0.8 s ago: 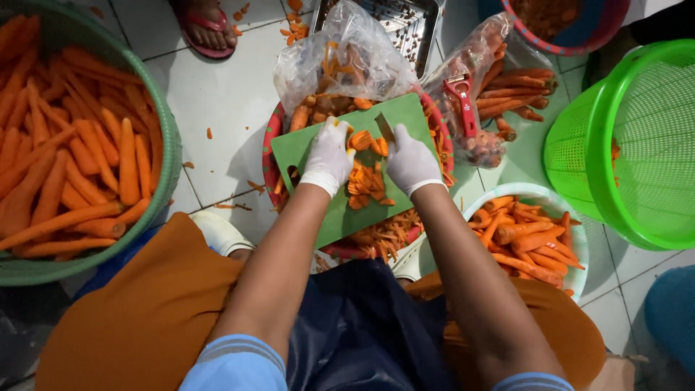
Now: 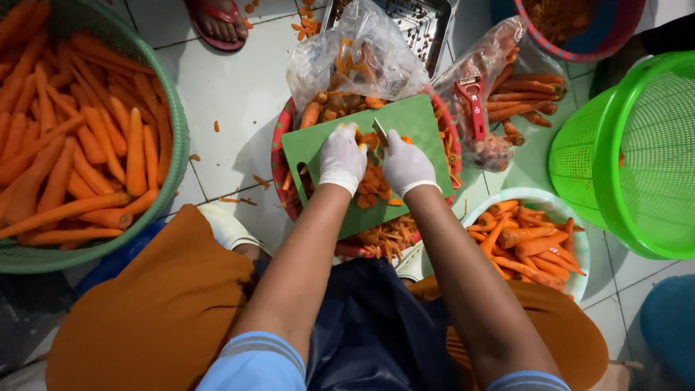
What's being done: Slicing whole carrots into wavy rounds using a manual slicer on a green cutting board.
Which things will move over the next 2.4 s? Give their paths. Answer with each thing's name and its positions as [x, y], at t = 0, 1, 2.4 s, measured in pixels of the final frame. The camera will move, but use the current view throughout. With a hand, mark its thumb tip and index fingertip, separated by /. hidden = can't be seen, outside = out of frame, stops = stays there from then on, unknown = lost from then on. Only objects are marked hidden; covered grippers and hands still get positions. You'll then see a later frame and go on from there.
wavy metal slicer: [381, 131] [367, 138] [393, 143]
left hand: [365, 147]/[358, 142] [359, 149]/[355, 142] [366, 162]/[355, 147]
right hand: [389, 150]/[390, 137] [375, 155]/[376, 152] [398, 160]/[399, 153]

